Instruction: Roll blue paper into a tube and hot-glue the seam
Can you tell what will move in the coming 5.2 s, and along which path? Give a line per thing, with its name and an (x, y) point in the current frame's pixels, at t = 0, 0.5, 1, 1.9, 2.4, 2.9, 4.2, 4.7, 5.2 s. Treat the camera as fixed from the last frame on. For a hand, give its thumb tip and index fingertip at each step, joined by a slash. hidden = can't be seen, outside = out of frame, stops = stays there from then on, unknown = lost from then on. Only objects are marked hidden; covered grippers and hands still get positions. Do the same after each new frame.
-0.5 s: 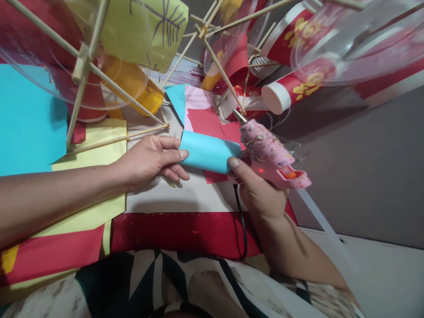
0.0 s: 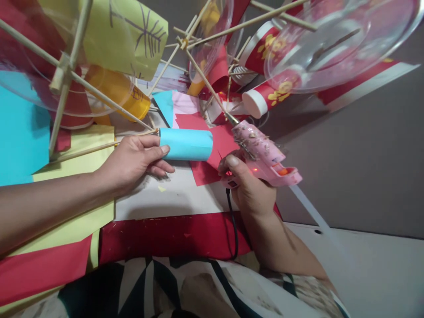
blue paper sheet rolled into a tube: (186, 144) (187, 142) (192, 144) (191, 147) (189, 152) (186, 156) (183, 152) stops
pink hot glue gun: (261, 155) (238, 170) (231, 174) (250, 158) (245, 157) (261, 151) hidden (214, 183) (214, 184)
left hand: (171, 149)/(174, 154) (175, 154)/(179, 157) (180, 158)/(183, 159) (176, 157)/(177, 159) (173, 150)/(173, 159) (177, 153)/(177, 167) (171, 153)/(171, 160) (171, 156)/(172, 163) (174, 157)/(172, 164)
right hand: (227, 157)/(226, 168) (202, 177)/(201, 168) (199, 180)/(195, 165) (216, 165)/(216, 168) (211, 164)/(220, 175) (229, 153)/(227, 157) unknown

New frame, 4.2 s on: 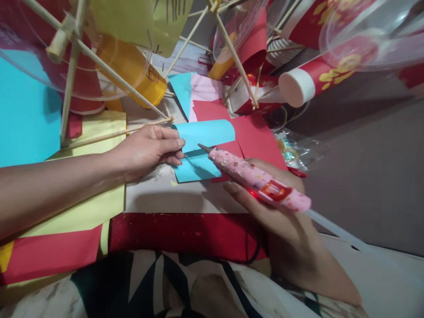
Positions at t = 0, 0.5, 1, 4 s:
pink hot glue gun: hidden (235, 181) (234, 182) (327, 156)

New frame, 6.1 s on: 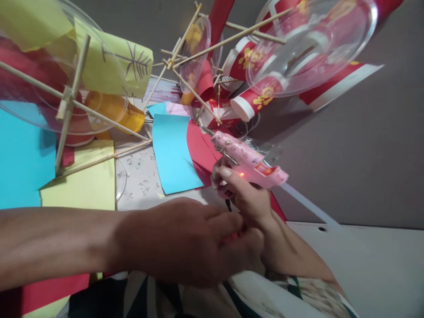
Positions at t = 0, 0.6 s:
left hand: (234, 249)/(247, 242) (174, 160)/(172, 167)

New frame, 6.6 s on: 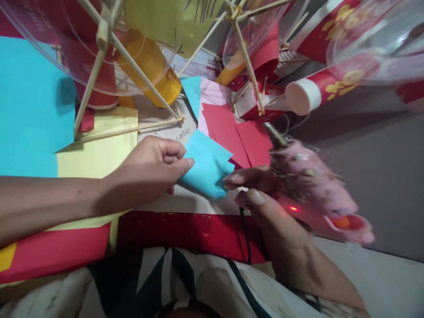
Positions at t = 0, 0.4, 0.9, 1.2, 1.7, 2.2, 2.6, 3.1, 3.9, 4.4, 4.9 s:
blue paper sheet rolled into a tube: (206, 164) (204, 167) (206, 165) (204, 171) (203, 183) (207, 176) (208, 173) (208, 169) (214, 165) stops
pink hot glue gun: hidden (280, 164) (286, 182) (284, 156) (261, 157) (278, 158) (281, 160) (277, 164) (299, 151) (286, 152) (289, 161)
left hand: (193, 165)/(180, 177) (189, 169)/(175, 178) (190, 165)/(181, 172) (193, 175)/(175, 179) (200, 197)/(181, 203) (190, 173)/(175, 182) (190, 169)/(179, 178) (195, 158)/(187, 170) (196, 152)/(179, 180) (197, 166)/(184, 186) (194, 163)/(185, 174)

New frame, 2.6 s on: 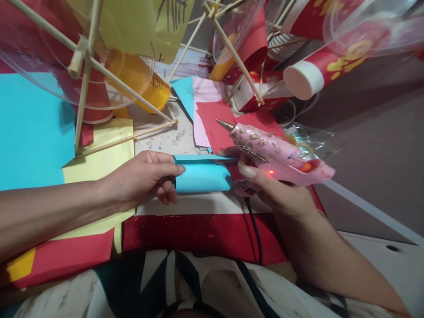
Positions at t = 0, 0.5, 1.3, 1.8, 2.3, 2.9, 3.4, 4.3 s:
blue paper sheet rolled into a tube: (202, 174) (203, 170) (208, 166) (209, 168) (207, 168) (211, 166) stops
pink hot glue gun: (275, 155) (273, 159) (296, 143) (284, 144) (288, 154) (289, 149) (288, 148) (278, 147)
left hand: (186, 172)/(174, 182) (187, 161)/(179, 174) (188, 155)/(173, 184) (191, 168)/(179, 190) (189, 165)/(180, 178) (191, 161)/(184, 176) (190, 162)/(181, 176) (193, 168)/(187, 175)
right hand: (237, 166)/(241, 173) (231, 171)/(228, 165) (254, 149)/(244, 158) (238, 155)/(247, 156) (238, 162)/(242, 168) (240, 162)/(247, 162) (239, 160)/(244, 161) (234, 160)/(247, 155)

